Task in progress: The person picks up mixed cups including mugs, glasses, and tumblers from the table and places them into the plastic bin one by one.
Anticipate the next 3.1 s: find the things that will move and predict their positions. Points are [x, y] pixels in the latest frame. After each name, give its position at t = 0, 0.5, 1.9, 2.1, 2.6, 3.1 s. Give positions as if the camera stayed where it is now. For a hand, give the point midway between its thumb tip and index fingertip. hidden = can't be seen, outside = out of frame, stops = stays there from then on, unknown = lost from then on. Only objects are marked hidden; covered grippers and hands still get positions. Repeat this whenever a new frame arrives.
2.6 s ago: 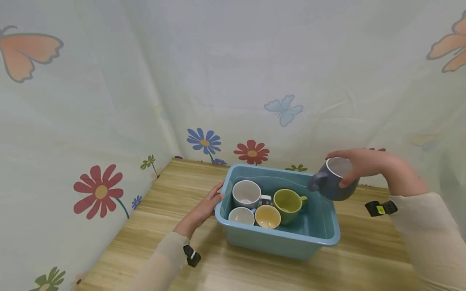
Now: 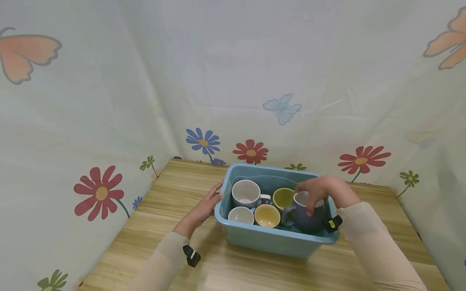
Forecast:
dark blue-gray mug with white interior: [307, 213] [306, 218] [305, 221] stops
right hand: [295, 204] [294, 209] [295, 218] [296, 219] [296, 221] [296, 224]

